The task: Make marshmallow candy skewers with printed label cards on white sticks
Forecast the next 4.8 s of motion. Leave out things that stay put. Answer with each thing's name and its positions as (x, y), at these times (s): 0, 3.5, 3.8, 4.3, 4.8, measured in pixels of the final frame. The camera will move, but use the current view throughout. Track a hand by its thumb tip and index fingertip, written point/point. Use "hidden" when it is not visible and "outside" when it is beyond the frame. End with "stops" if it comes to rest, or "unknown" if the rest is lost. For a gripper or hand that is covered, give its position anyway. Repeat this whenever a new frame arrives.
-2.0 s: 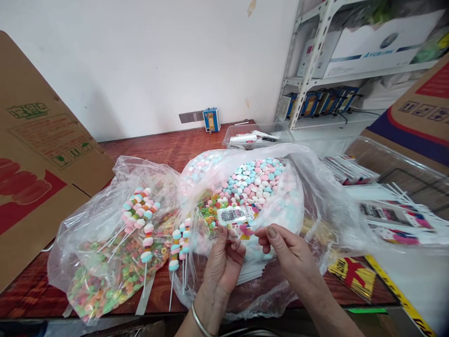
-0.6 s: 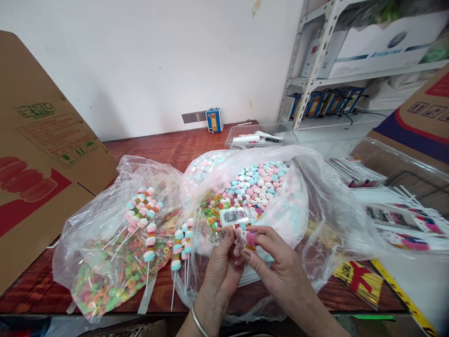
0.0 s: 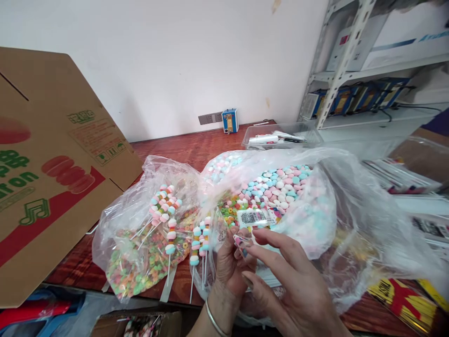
clear printed candy wrapper: (235, 240) (220, 220) (222, 223) (230, 222) (227, 225)
marshmallow and gummy skewer: (171, 238) (243, 250) (244, 251) (246, 245) (244, 244)
left hand: (233, 229)/(236, 235) (221, 210)/(224, 216) (225, 213)/(229, 217) (231, 216)/(240, 218) (229, 210)/(231, 212)
right hand: (255, 270)/(249, 248) (273, 291)/(265, 281) (271, 290)/(262, 278) (264, 279)/(258, 268) (266, 276)/(261, 268)

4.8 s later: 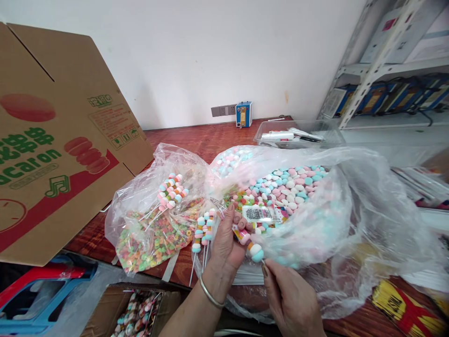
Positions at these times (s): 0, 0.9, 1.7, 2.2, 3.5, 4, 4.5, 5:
clear printed candy wrapper: (232, 218) (239, 222) (236, 221) (239, 222) (241, 224) (244, 228) stops
left hand: (235, 204)/(236, 206) (244, 213)/(251, 215) (239, 208)/(243, 212) (240, 211)/(250, 214) (233, 208)/(245, 212) (241, 213)/(251, 217) (240, 211)/(252, 216) (246, 212)/(256, 217)
right hand: (267, 272)/(261, 264) (265, 265)/(262, 253) (265, 269)/(259, 264) (270, 263)/(264, 246) (275, 269)/(263, 260) (275, 270)/(267, 251) (274, 276)/(262, 252) (270, 274)/(259, 249)

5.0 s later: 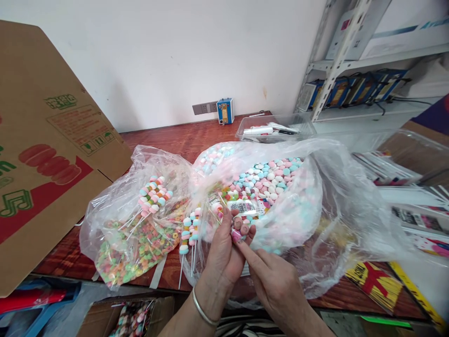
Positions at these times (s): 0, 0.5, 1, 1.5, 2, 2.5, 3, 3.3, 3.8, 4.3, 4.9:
clear printed candy wrapper: (227, 222) (232, 224) (238, 212) (242, 212) (247, 211) (241, 211) (253, 220) (251, 220) (255, 215) (255, 214) (253, 209)
marshmallow and gummy skewer: (230, 226) (234, 226) (238, 213) (243, 213) (247, 211) (241, 213) (253, 222) (251, 222) (255, 217) (255, 216) (252, 212)
left hand: (228, 208)/(237, 212) (247, 218)/(250, 221) (256, 230)/(262, 227) (262, 241)/(265, 257) (254, 231)/(254, 236) (254, 232)/(257, 231) (262, 244)/(259, 246) (251, 236)/(252, 237) (255, 238)/(258, 238) (252, 237)/(256, 236) (249, 225)/(251, 231)
right hand: (252, 264)/(241, 242) (253, 252)/(246, 239) (261, 248)/(251, 245) (268, 248)/(257, 250) (264, 247)/(254, 245) (263, 247)/(256, 247) (261, 238)/(255, 225) (258, 236)/(253, 233) (261, 233)/(256, 231) (259, 231)/(252, 223) (263, 229)/(260, 228)

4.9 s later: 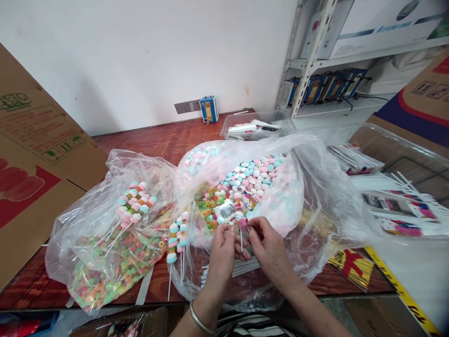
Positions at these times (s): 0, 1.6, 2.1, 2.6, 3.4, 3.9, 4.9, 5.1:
clear printed candy wrapper: (239, 209) (234, 212) (232, 223) (226, 211) (177, 197) (264, 232) (244, 205) (245, 206)
marshmallow and gummy skewer: (239, 212) (237, 216) (235, 226) (228, 216) (180, 205) (265, 242) (246, 210) (246, 211)
left hand: (237, 225)/(239, 231) (250, 236)/(254, 242) (251, 243)/(256, 237) (244, 237)/(243, 233) (192, 226)/(190, 224) (272, 267)/(274, 273) (258, 228)/(255, 230) (258, 228)/(255, 230)
right hand: (250, 227)/(248, 227) (251, 249)/(247, 253) (254, 242)/(254, 250) (249, 245)/(244, 251) (255, 275)/(255, 287) (322, 251)/(316, 247) (295, 271)/(292, 276) (297, 269)/(295, 275)

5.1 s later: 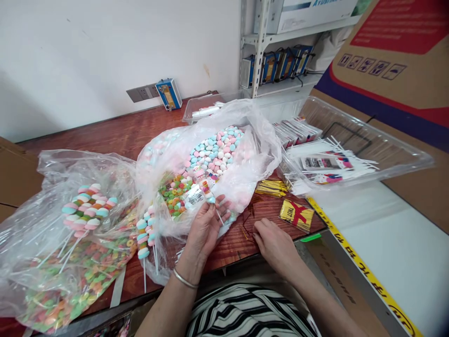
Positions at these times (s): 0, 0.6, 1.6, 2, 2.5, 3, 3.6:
clear printed candy wrapper: (205, 187) (229, 188) (239, 182) (237, 182) (221, 178) (235, 203) (216, 197)
marshmallow and gummy skewer: (207, 191) (227, 191) (237, 186) (235, 186) (220, 182) (232, 204) (216, 205)
gold twist tie: hidden (280, 201) (232, 204) (230, 206) (220, 203) (218, 215) (214, 236)
left hand: (218, 204)/(217, 207) (219, 208)/(224, 214) (227, 203)/(227, 203) (228, 209)/(231, 206) (219, 201)/(222, 204) (219, 207)/(226, 207) (151, 219)/(219, 207)
right hand: (259, 231)/(257, 236) (277, 217)/(269, 207) (236, 207)/(239, 205) (231, 204)/(235, 209) (224, 202)/(225, 210) (220, 211)/(224, 217) (225, 228)/(221, 234)

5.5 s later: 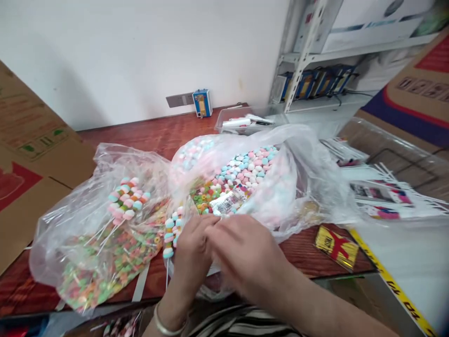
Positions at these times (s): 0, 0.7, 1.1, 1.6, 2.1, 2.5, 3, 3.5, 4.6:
clear printed candy wrapper: (228, 203) (236, 193) (235, 194) (229, 225) (232, 234) (227, 234) (220, 228) (220, 231) (208, 235)
left hand: (214, 226)/(221, 219) (225, 200)/(227, 200) (247, 221)/(252, 216) (230, 223)/(229, 220) (227, 226)/(226, 230) (219, 225)/(219, 224) (210, 219)/(213, 220) (209, 223)/(211, 222) (203, 230)/(206, 227)
right hand: (222, 231)/(214, 233) (243, 190)/(243, 178) (251, 185)/(252, 174) (244, 229)/(245, 226) (247, 236)/(253, 250) (244, 235)/(253, 253) (247, 238)/(244, 241) (231, 246)/(229, 233) (229, 242)/(218, 249)

